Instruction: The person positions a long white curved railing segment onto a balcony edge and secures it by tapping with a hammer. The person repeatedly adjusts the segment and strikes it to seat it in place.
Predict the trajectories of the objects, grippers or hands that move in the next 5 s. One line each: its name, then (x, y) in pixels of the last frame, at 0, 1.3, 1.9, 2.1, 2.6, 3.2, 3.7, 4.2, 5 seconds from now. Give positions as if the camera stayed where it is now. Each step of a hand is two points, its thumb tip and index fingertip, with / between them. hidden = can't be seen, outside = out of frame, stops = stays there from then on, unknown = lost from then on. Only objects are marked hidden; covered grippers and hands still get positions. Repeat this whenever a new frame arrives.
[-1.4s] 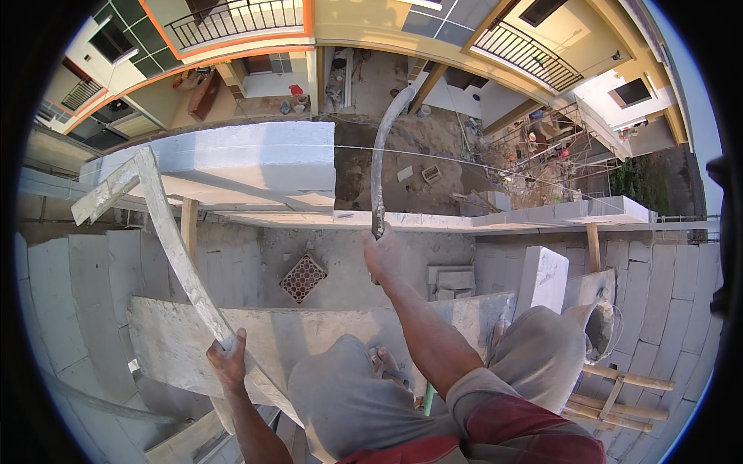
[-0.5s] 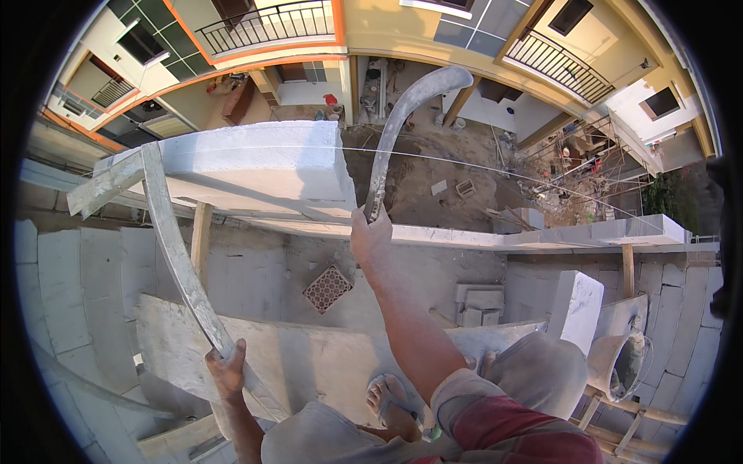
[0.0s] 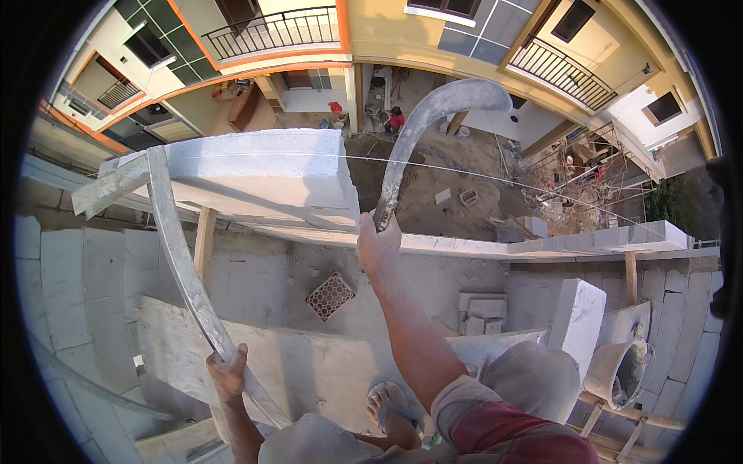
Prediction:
curved metal sickle: (396, 162) (363, 197) (369, 189) (401, 157) (387, 150) (385, 156) (371, 213) (357, 220) (370, 194)
right hand: (359, 228)/(364, 224) (356, 246)/(360, 249) (357, 235)/(359, 243) (366, 217)/(366, 223) (367, 209)/(367, 219) (358, 224)/(360, 226) (357, 263)/(359, 268) (346, 263)/(347, 269) (356, 242)/(359, 244)

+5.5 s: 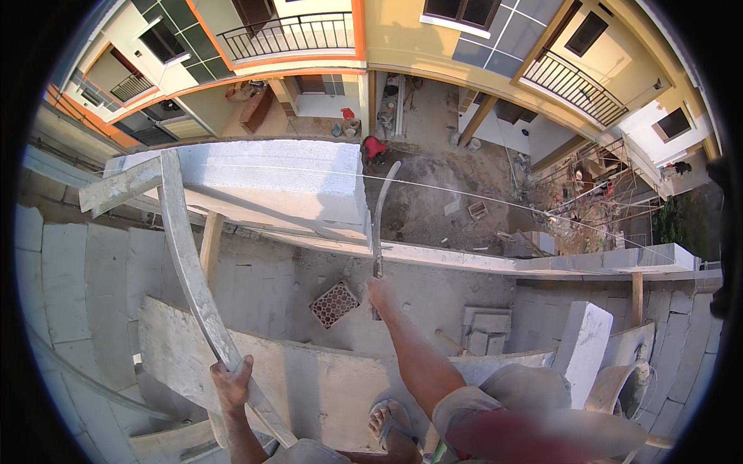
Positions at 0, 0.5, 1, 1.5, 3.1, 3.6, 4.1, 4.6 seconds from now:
long white beam with short end brackets: (203, 310) (203, 309) (203, 308) (204, 309) hidden (497, 278) (518, 272) (607, 286)
curved metal sickle: (376, 235) (372, 233) (373, 232) (381, 226) (585, 386) hidden hidden hidden
left hand: (250, 363)/(239, 362) (247, 363)/(240, 361) (251, 366)/(240, 366) (249, 361)/(241, 358) (215, 409)/(182, 395) (420, 381)/(393, 342) (440, 403)/(428, 373) (418, 450)/(408, 412)
right hand: (365, 281)/(367, 286) (361, 273)/(363, 280) (364, 265)/(363, 272) (364, 265)/(364, 271) (567, 401)/(578, 398) (501, 373)/(490, 375) (502, 364)/(496, 351) (606, 345)/(604, 326)

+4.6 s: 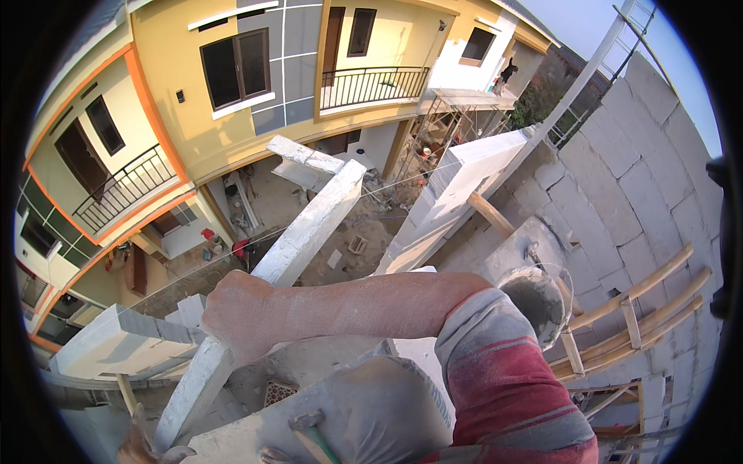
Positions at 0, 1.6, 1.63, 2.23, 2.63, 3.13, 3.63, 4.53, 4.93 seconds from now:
long white beam with short end brackets: (258, 290) (227, 178) (230, 181) (240, 225) (239, 234) (235, 235) (243, 232) (304, 218) (299, 219)
left hand: (180, 449)/(142, 415) (162, 279)/(184, 288) (151, 294)/(174, 300) (146, 363)/(161, 357) (154, 322)/(177, 320) (121, 330)/(138, 338) (117, 323)/(134, 336) (145, 306)/(162, 319) (149, 301)/(162, 311)
right hand: (251, 343)/(241, 329) (318, 175)/(286, 131) (323, 178)/(290, 135) (328, 206)/(294, 175) (332, 214)/(298, 182) (332, 213)/(300, 182) (326, 215)/(297, 188) (320, 235)/(292, 210) (314, 237)/(295, 200)

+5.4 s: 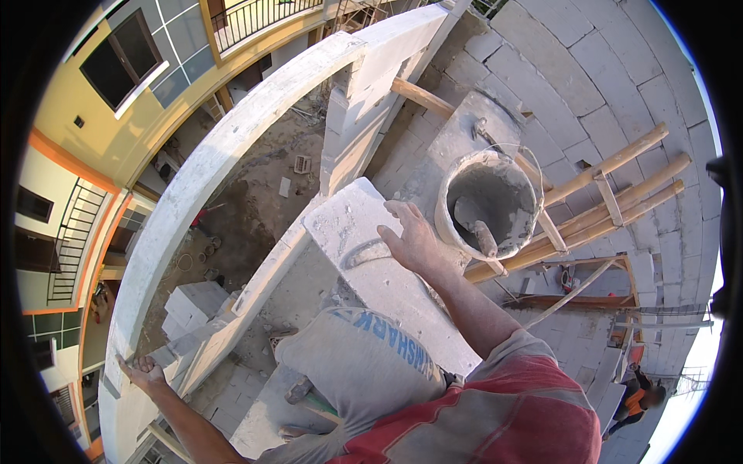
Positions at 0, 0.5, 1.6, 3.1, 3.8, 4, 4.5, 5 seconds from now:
long white beam with short end brackets: (186, 188) (170, 231) (208, 162) (192, 161) (211, 162) (222, 158) (219, 168) (216, 174)
claw hammer: (495, 144) (495, 144) (495, 144) (499, 161) (500, 153) (504, 137) (503, 53) (393, 65)
left hand: (115, 355)/(129, 356) (121, 354)/(130, 343) (118, 344)/(136, 341) (113, 338)/(135, 348) (119, 336)/(139, 343) (122, 329)/(139, 329) (127, 320)/(142, 314) (129, 315)/(145, 322)
right hand: (383, 231)/(389, 204) (434, 281)/(438, 261) (542, 144)/(541, 145) (515, 180)/(517, 171) (512, 168)/(513, 166) (522, 150)/(525, 148) (508, 81)/(507, 92) (404, 73)/(407, 93)

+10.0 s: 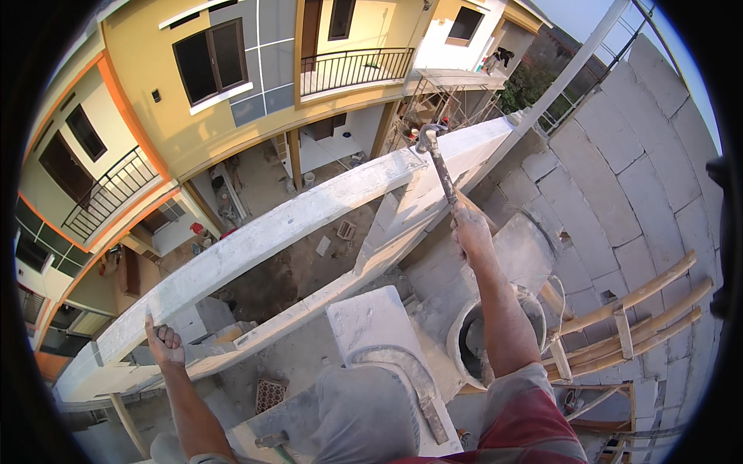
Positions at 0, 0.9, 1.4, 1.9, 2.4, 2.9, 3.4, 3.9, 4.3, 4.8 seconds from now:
long white beam with short end brackets: (253, 241) (252, 239) (251, 239) (230, 258) (213, 267) (187, 283) (182, 291) stops
claw hammer: (447, 186) (456, 193) (456, 197) (476, 209) (340, 328) (208, 357) (161, 384) (151, 383) (149, 384) (144, 388)
left hand: (144, 317)/(156, 325) (145, 318)/(155, 326) (145, 318)/(156, 322) (155, 313)/(166, 326) (149, 360)/(138, 361) (123, 366)/(95, 339) (120, 371)/(98, 331) (116, 368)/(100, 337) stops
right hand: (460, 204)/(452, 226) (468, 212)/(464, 235) (466, 217)/(461, 241) (466, 236)/(461, 255) (354, 344)/(364, 343) (211, 371)/(218, 371) (160, 390)/(161, 392) (149, 390)/(152, 392) (146, 394)/(148, 394) (144, 402)/(148, 404)

